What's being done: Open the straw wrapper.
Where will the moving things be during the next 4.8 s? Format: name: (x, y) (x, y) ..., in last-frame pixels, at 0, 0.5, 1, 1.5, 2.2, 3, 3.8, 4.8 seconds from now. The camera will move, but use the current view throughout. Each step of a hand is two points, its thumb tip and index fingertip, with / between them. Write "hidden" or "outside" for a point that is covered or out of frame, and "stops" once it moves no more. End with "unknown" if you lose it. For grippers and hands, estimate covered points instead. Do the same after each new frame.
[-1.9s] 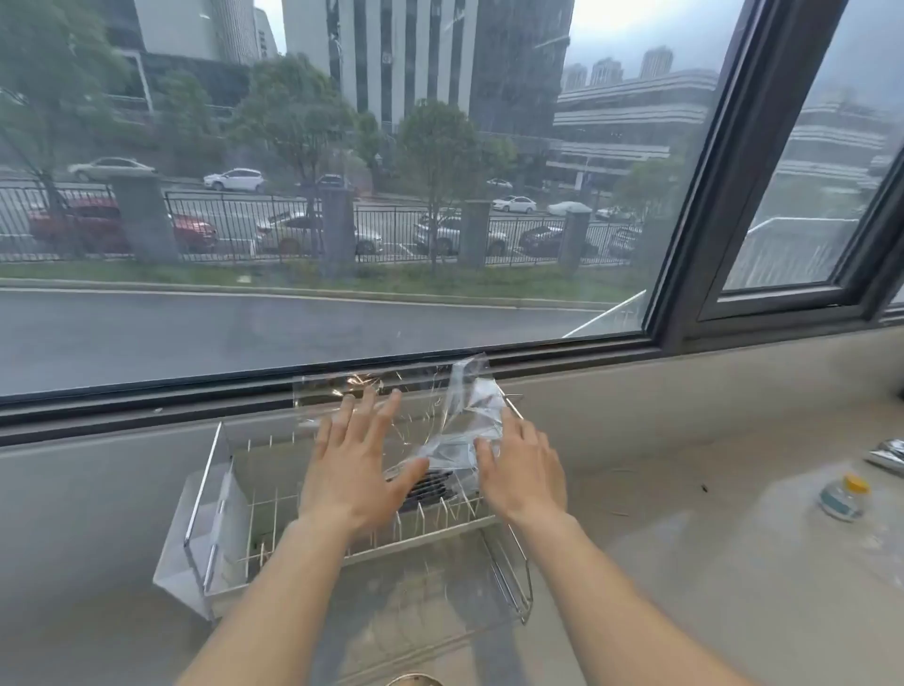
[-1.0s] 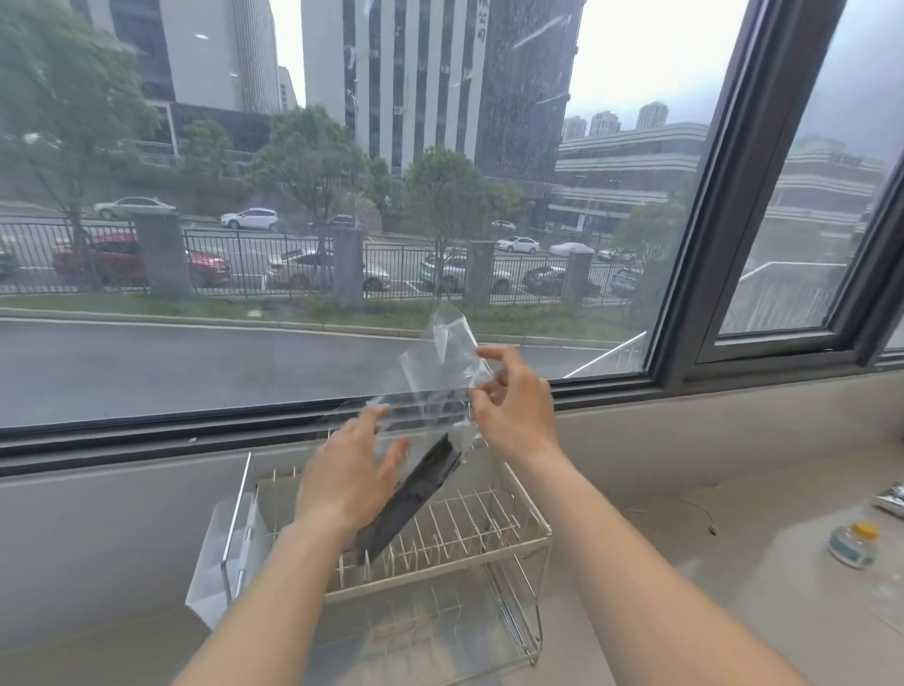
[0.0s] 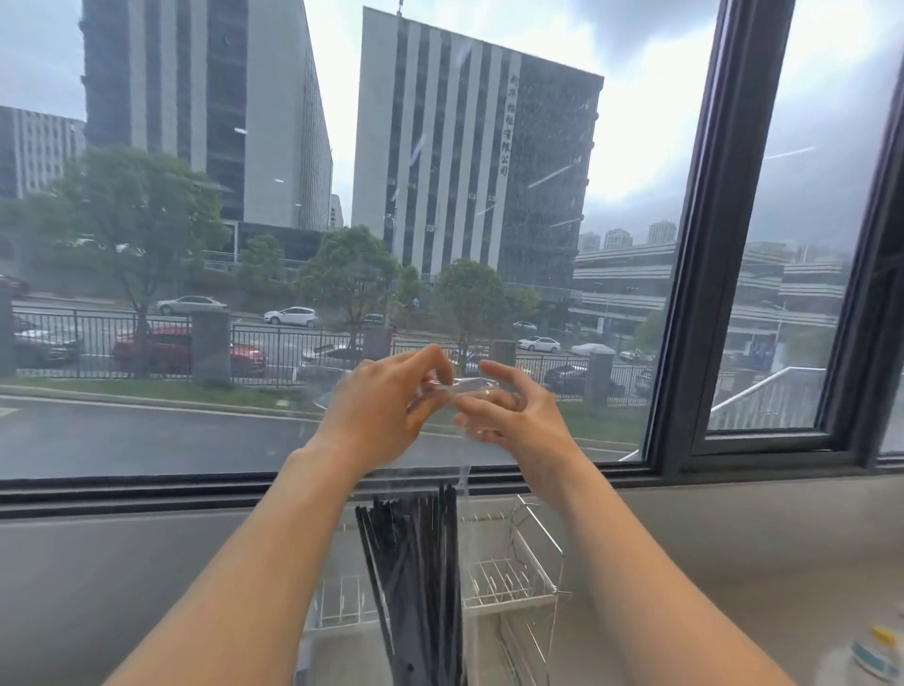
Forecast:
clear plastic bag: (407, 474) (386, 516) (378, 522) (403, 517) (385, 532) (388, 531) (385, 533) (399, 533)
bundle of black straws: (417, 594) (417, 582) (400, 605) (439, 584) (385, 610) (394, 618) (385, 618) (409, 611)
left hand: (447, 393)/(446, 381) (417, 379)/(414, 383) (379, 370)/(381, 382) (398, 401)/(403, 395) (377, 386)/(383, 373) (376, 412)/(376, 409) (361, 408)/(355, 410) (364, 458)/(356, 440)
right hand: (454, 401)/(475, 367) (455, 403)/(453, 401) (437, 408)/(432, 405) (445, 410)/(441, 410) (463, 412)/(456, 411) (418, 455)/(438, 423) (434, 463)/(448, 435) (451, 460)/(463, 434)

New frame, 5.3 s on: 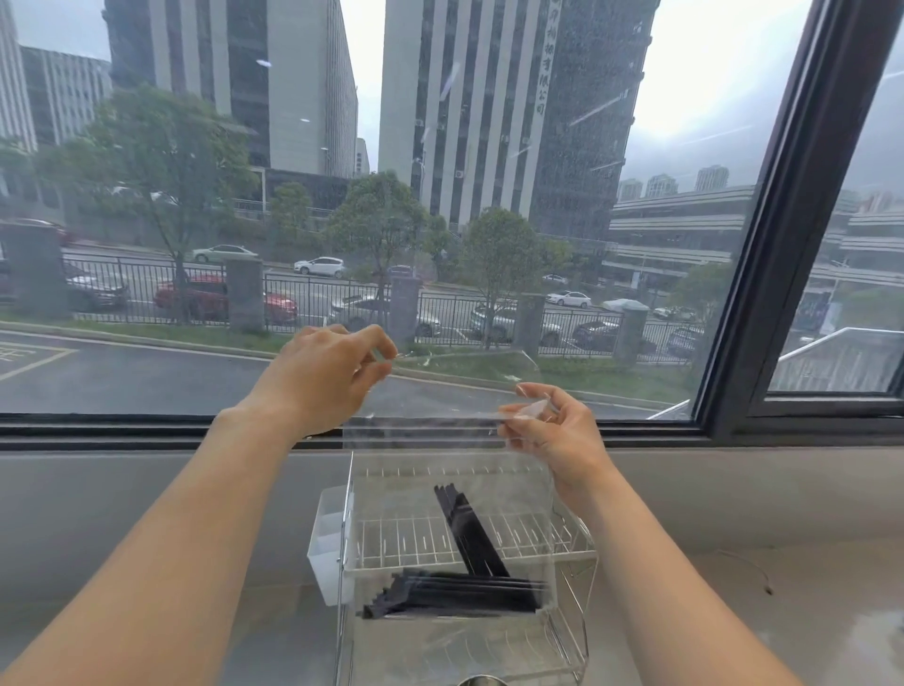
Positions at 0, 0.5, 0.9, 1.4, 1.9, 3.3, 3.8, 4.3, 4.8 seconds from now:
clear plastic bag: (446, 488) (452, 459) (471, 394) (477, 407) (483, 394) (500, 433) (510, 412) (541, 477) (454, 494)
bundle of black straws: (459, 587) (457, 560) (453, 491) (426, 437) (472, 481) (510, 512) (480, 502) (529, 543) (535, 534)
left hand: (391, 361)/(394, 355) (353, 325)/(332, 304) (375, 478)/(381, 452) (403, 309)/(397, 301) (389, 334)/(402, 323) (508, 379)/(462, 306) (498, 296)/(505, 299) (512, 358)/(523, 360) (419, 400)/(433, 409)
right hand: (502, 421)/(514, 392) (527, 412)/(538, 388) (557, 378)/(572, 360) (580, 405)/(596, 400) (577, 415)/(597, 408) (555, 430)/(570, 418) (583, 522)/(563, 524) (559, 532)/(470, 559) (539, 486)/(517, 492)

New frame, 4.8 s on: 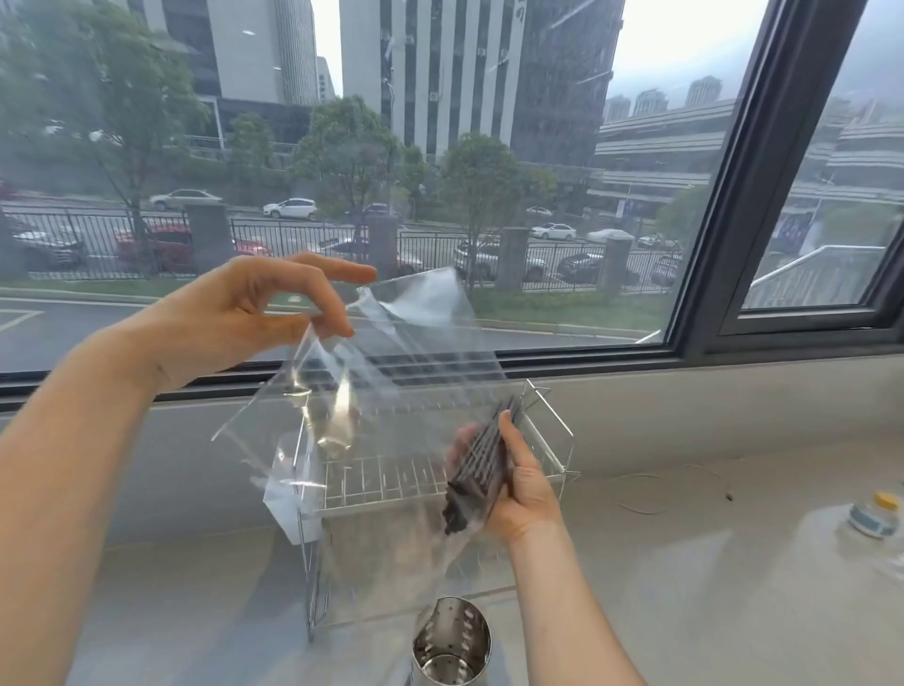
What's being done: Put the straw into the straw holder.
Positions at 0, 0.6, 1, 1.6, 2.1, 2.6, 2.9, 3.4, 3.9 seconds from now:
clear plastic bag: (388, 431) (460, 452) (448, 472) (446, 495) (444, 506) (434, 515) (438, 502) (432, 502) (438, 456)
bundle of black straws: (480, 467) (572, 440) (539, 458) (496, 545) (457, 628) (453, 634) (449, 639) stops
left hand: (329, 329)/(345, 338) (389, 405)/(378, 358) (394, 470)/(389, 446) (375, 479)/(379, 476) (387, 500)/(378, 476) (365, 492)/(360, 490) (368, 486)/(363, 479) (366, 510)/(356, 502) (359, 470)/(349, 464)
right hand: (490, 417)/(468, 424) (533, 426)/(552, 426) (501, 456)/(516, 449) (488, 484)/(513, 459) (496, 467)/(520, 442) (480, 502)/(488, 493) (473, 518)/(477, 508) (471, 520)/(479, 510) (471, 491)/(482, 477)

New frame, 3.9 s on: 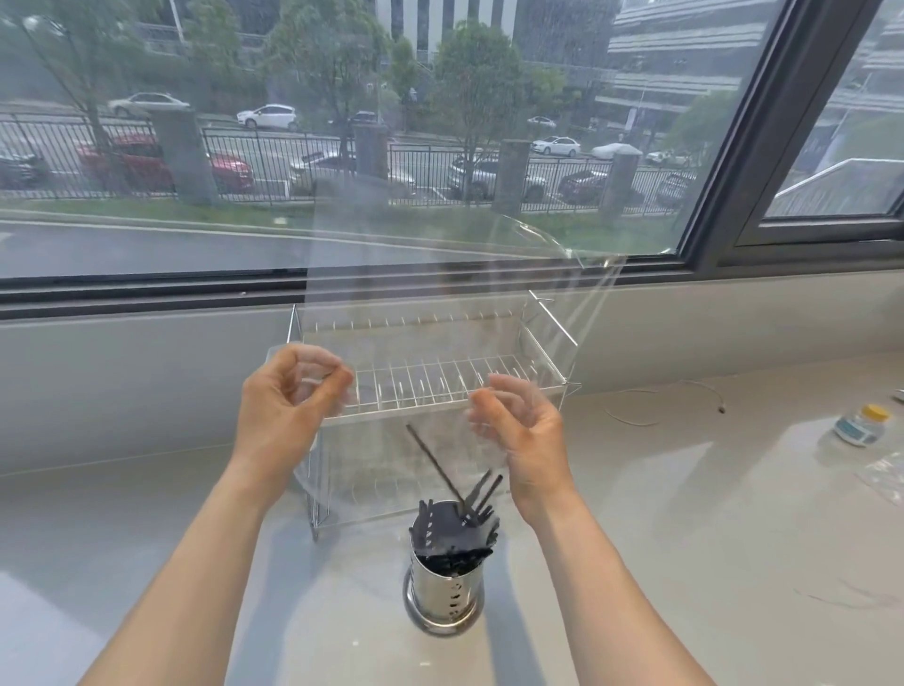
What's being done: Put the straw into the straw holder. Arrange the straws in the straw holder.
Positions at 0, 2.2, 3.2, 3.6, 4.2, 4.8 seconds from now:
clear plastic bag: (438, 354) (612, 573) (635, 558) stops
single black straw: (438, 468) (205, 662) (431, 520) hidden hidden hidden
left hand: (352, 375)/(340, 368) outside (455, 526)/(452, 493) (442, 513)/(454, 490) (420, 478)/(430, 469) (428, 478)/(439, 469)
right hand: (473, 396)/(484, 383) (620, 603)/(592, 637) (476, 488)/(470, 479) (462, 515)/(466, 477) (451, 517)/(453, 478) (468, 499)/(455, 493)

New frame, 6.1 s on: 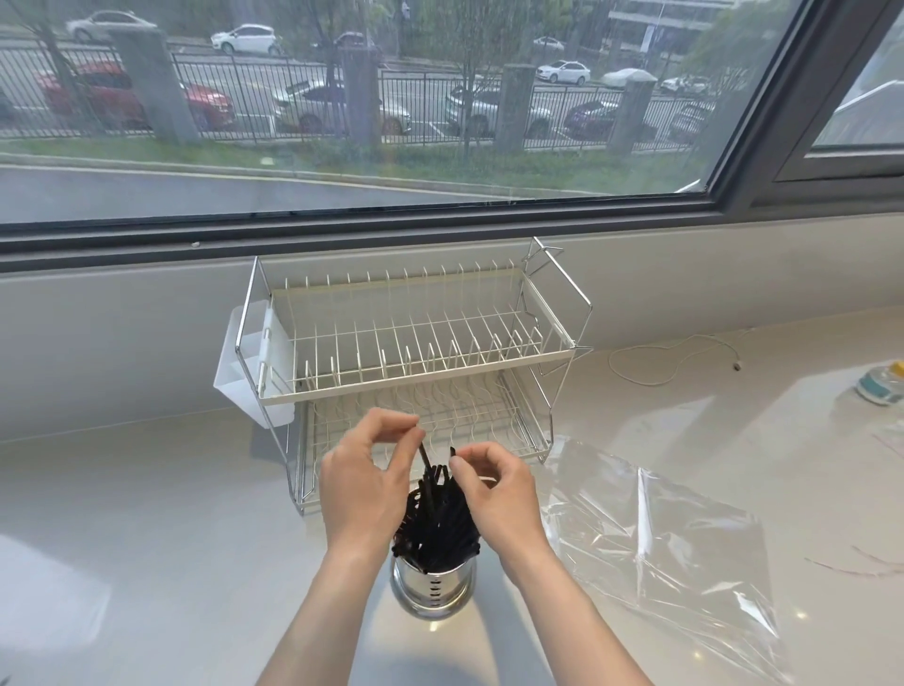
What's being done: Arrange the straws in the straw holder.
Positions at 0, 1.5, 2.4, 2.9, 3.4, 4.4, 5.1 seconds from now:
bundle of black straws: (436, 526) (456, 524) (458, 527) (434, 524) stops
single black straw: hidden (467, 468) (486, 464) (478, 409) (441, 428) (403, 468) hidden
single black straw: hidden hidden hidden hidden hidden (473, 472) (418, 413)
left hand: (423, 429)/(420, 428) (462, 467)/(466, 437) (455, 479)/(460, 478) (407, 407)/(396, 392) (387, 409)/(374, 400) (413, 404)/(379, 405) (389, 384)/(370, 384)
right hand: (452, 459)/(451, 460) (473, 451)/(483, 427) (517, 416)/(524, 398) (550, 411)/(577, 386) (504, 443)/(523, 412) (491, 440)/(478, 427) (494, 433)/(497, 425)

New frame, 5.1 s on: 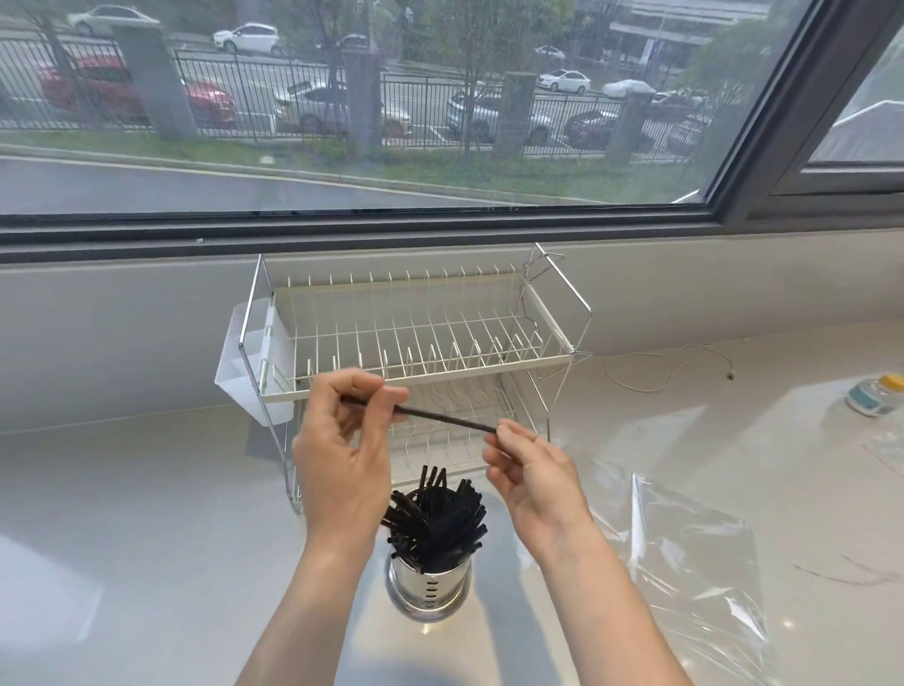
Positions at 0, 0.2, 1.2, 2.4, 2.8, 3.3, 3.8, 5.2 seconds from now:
single black straw: (421, 413) (413, 429) hidden hidden hidden hidden hidden hidden
left hand: (394, 384)/(375, 383) (403, 391)/(365, 384) (410, 496)/(415, 491) (407, 498)/(405, 458) (419, 496)/(414, 463) (401, 479)/(404, 454) (434, 471)/(445, 453) (406, 492)/(408, 461)
right hand: (494, 435)/(497, 427) (483, 468)/(478, 462) (456, 483)/(453, 469) (496, 474)/(490, 453) (479, 478)/(479, 465) (454, 485)/(448, 465) (456, 483)/(447, 470) (505, 404)/(513, 379)

